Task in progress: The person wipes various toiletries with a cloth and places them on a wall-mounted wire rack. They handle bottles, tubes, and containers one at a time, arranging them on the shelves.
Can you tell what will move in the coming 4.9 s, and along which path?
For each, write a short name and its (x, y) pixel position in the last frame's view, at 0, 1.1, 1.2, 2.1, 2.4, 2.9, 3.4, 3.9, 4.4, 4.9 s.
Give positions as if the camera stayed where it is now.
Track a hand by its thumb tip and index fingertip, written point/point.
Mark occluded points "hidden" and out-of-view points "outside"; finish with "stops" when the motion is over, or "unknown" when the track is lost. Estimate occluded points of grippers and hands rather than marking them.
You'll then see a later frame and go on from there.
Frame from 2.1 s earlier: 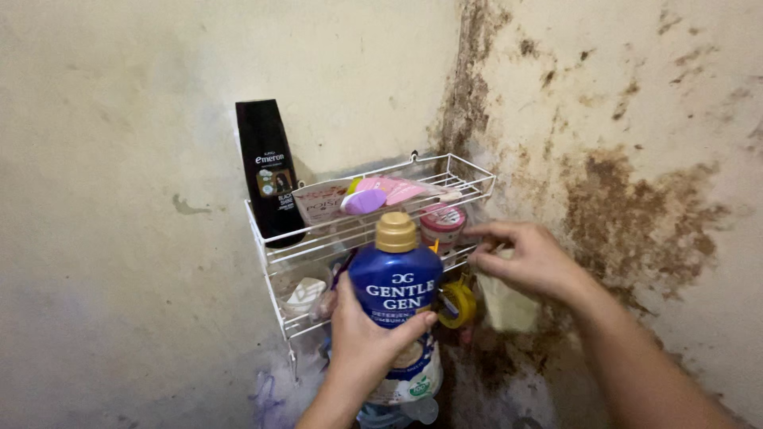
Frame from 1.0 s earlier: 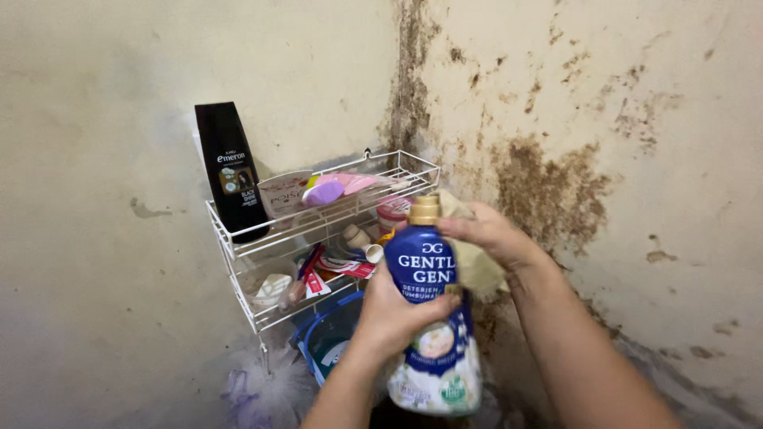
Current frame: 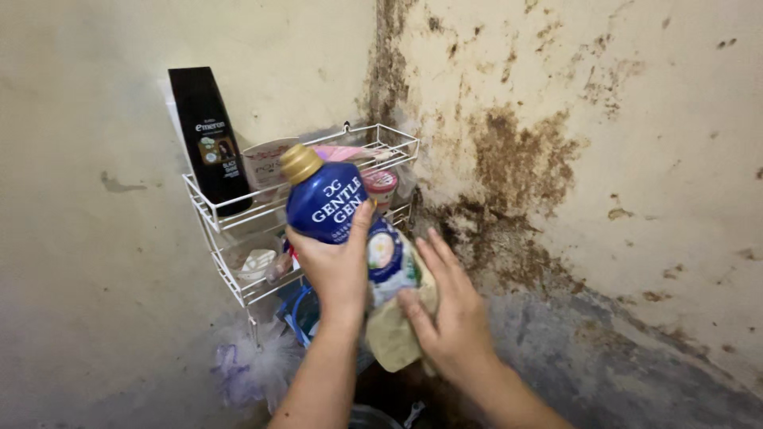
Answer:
blue Gentle Gen detergent bottle: (355, 232) (381, 259) (382, 271) (430, 274) (408, 263) (419, 283) (440, 319) (371, 254) (372, 271) (421, 268)
beige cloth: (398, 327) (444, 299) (444, 321) (471, 252) (437, 243) (437, 230) (463, 217) (409, 275) (423, 290) (430, 339)
left hand: (372, 205)/(317, 203) (398, 274)/(330, 238) (401, 300)/(344, 223) (457, 305)/(386, 235) (433, 297)/(376, 232) (439, 302)/(397, 236) (431, 325)/(453, 305) (388, 247)/(371, 230) (412, 287)/(354, 252) (419, 313)/(377, 233)
right hand: (404, 293)/(424, 242) (444, 265)/(410, 272) (430, 278)/(393, 294) (481, 201)/(446, 211) (432, 211)/(425, 205) (429, 204)/(435, 188) (469, 191)/(416, 217) (402, 288)/(414, 240) (425, 256)/(397, 270) (421, 302)/(394, 332)

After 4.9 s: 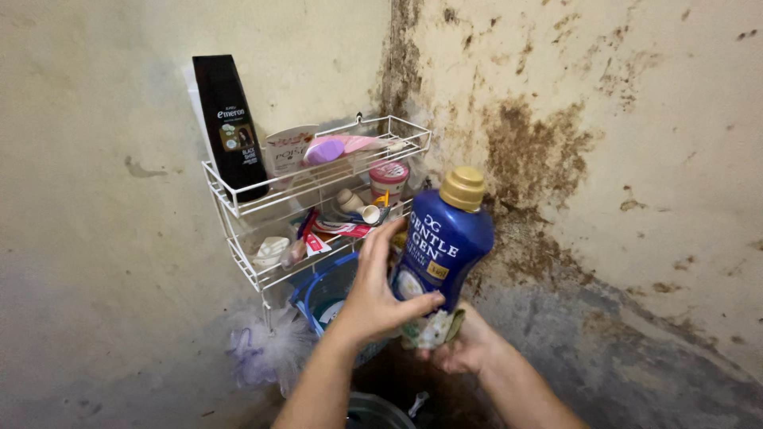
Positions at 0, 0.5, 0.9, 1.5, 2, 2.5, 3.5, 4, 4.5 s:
blue Gentle Gen detergent bottle: (439, 256) (424, 260) (440, 307) (448, 316) (440, 310) (404, 254) (413, 201) (427, 95) (399, 47)
beige cloth: (444, 328) (453, 261) (476, 240) (479, 221) (456, 242) (437, 280) (465, 170) (468, 9) outside
left hand: (438, 298)/(398, 219) (437, 293)/(386, 245) (452, 315)/(441, 281) (462, 335)/(450, 295) (464, 327)/(414, 286) (410, 256)/(390, 243) (428, 231)/(381, 199) (424, 156)/(385, 101) (343, 224)/(341, 218)
right hand: (435, 291)/(408, 319) (471, 231)/(466, 220) (462, 203)/(438, 205) (459, 194)/(450, 210) (433, 243)/(436, 226) (423, 292)/(439, 244) (431, 186)/(455, 131) (433, 1)/outside outside

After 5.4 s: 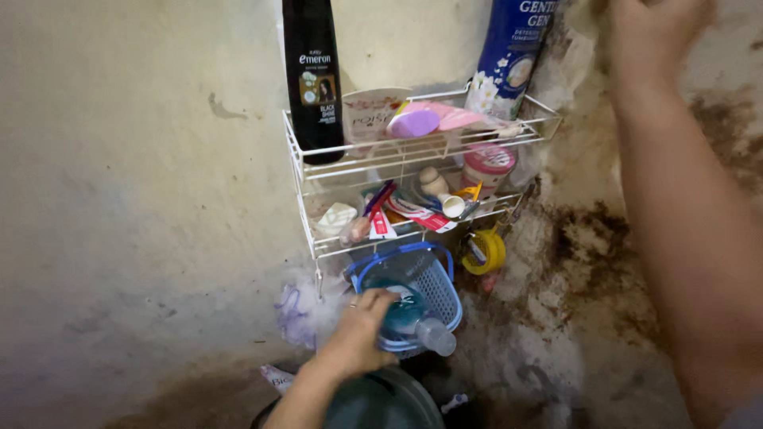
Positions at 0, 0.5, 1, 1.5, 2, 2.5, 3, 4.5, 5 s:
beige cloth: (596, 30) (559, 278) (468, 287) (493, 339) (532, 391) (538, 396) (489, 414) (519, 288) (512, 346)
clear Rinso bottle of teal liquid: (408, 316) (416, 310) (454, 329) (464, 339) (485, 365) (493, 380) (499, 344) (505, 329) (481, 329)
left hand: (392, 355)/(397, 294) (423, 330)/(425, 287) (496, 304)/(476, 264) (486, 293)/(474, 264) (514, 333)/(507, 292) (511, 341)/(490, 272) (536, 347)/(479, 284) (510, 336)/(492, 289) (506, 325)/(458, 267)
right hand: (628, 2)/outside (564, 253)/(573, 226) (495, 241)/(493, 225) (499, 289)/(490, 260) (541, 318)/(499, 317) (532, 324)/(496, 325) (509, 351)/(472, 357) (486, 285)/(584, 248) (518, 323)/(525, 294)

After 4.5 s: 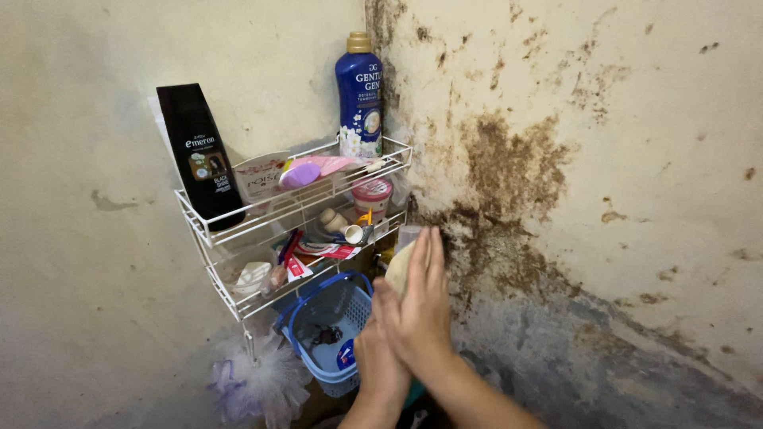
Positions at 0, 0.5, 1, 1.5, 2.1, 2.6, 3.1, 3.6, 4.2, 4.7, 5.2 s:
blue Gentle Gen detergent bottle: (360, 98) (360, 98) (360, 98) (360, 98) (360, 98) (360, 98) (360, 98) (360, 98) (365, 92) (347, 91) (342, 101)
beige cloth: (399, 269) (417, 321) (440, 331) (463, 315) (488, 324) (486, 319) (479, 211) (468, 44) (446, 28) (435, 35) (379, 54)
clear Rinso bottle of teal liquid: (409, 310) (386, 313) (399, 290) (440, 223) (400, 66) (385, 79) (396, 81) (418, 78) (432, 59) (426, 68) (383, 85)
left hand: (414, 313)/(391, 283) (402, 303)/(357, 271) (420, 292)/(367, 266) (463, 223)/(408, 183) (418, 68)/(380, 25) (400, 84)/(366, 42) (409, 84)/(382, 43) (423, 83)/(406, 19) (375, 57)/(369, 19) (337, 76)/(348, 39) (319, 74)/(352, 45)
right hand: (377, 276)/(431, 228) (414, 300)/(417, 279) (449, 286)/(422, 299) (485, 274)/(460, 294) (502, 282)/(483, 299) (503, 286)/(491, 306) (511, 256)/(509, 282) (442, 24)/outside (425, 9)/outside (418, 14)/outside (364, 29)/outside

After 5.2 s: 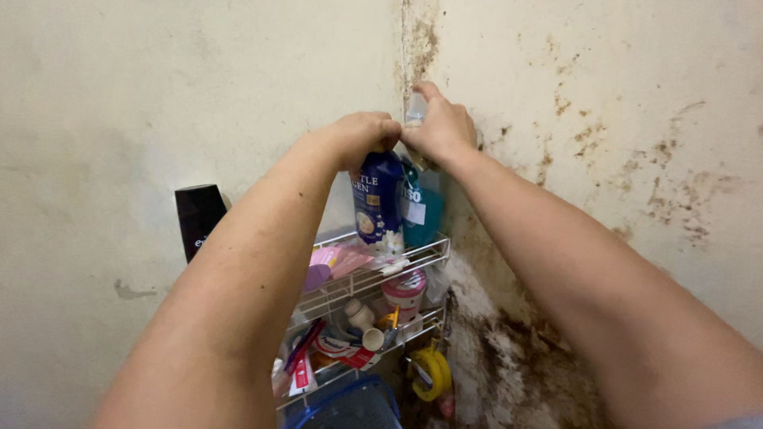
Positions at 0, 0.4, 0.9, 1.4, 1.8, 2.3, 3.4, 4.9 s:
beige cloth: (416, 155) hidden hidden hidden (454, 211) (469, 278) outside outside
left hand: (354, 174)/(389, 146) (380, 152)/(396, 145) (388, 166)/(364, 120) (400, 202)/(356, 151) (391, 169)/(363, 142) (229, 256)/(220, 232) outside/(348, 420) (230, 416)/(211, 417)
right hand: (399, 133)/(418, 87) (402, 143)/(414, 105) (433, 153)/(442, 148) (421, 223)/(437, 210) (442, 167)/(451, 193) (465, 218)/(451, 242) outside/(401, 412) (270, 273)/(261, 255)

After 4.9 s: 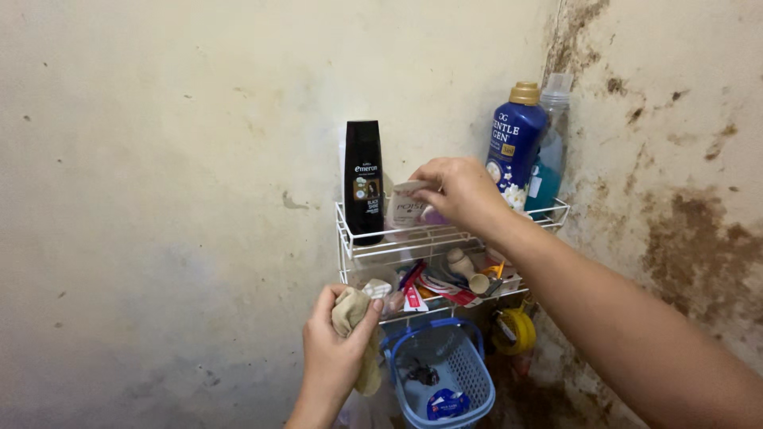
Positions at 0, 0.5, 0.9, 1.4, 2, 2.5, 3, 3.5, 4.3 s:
beige cloth: (358, 331) (313, 253) (324, 199) (349, 208) (329, 195) (310, 183) (305, 170) (332, 180) hidden
white and pink Poise tube: (408, 206) (411, 173) (403, 169) (392, 180) (398, 179) (402, 184) (399, 194) stops
black Emeron shampoo bottle: (364, 182) (364, 182) (364, 182) (354, 176) (359, 175) (323, 123) (303, 124) (337, 138) (348, 148)
white Clear shampoo bottle: hidden hidden hidden hidden hidden (358, 173) (360, 173) (380, 178) (371, 183)
left hand: (378, 303)/(360, 301) (326, 255)/(323, 232) (346, 158)/(328, 175) (371, 195)/(341, 179) (371, 195)/(351, 175) (340, 151)/(310, 133) (323, 148)/(290, 131) (348, 160)/(323, 140) (362, 172)/(344, 160)
right hand: (416, 198)/(409, 182) (417, 146)/(418, 137) (403, 139)/(404, 131) (392, 149)/(392, 143) (397, 150)/(396, 147) (382, 138)/(390, 132) (355, 145)/(378, 122) (378, 160)/(379, 144) (385, 149)/(353, 124)

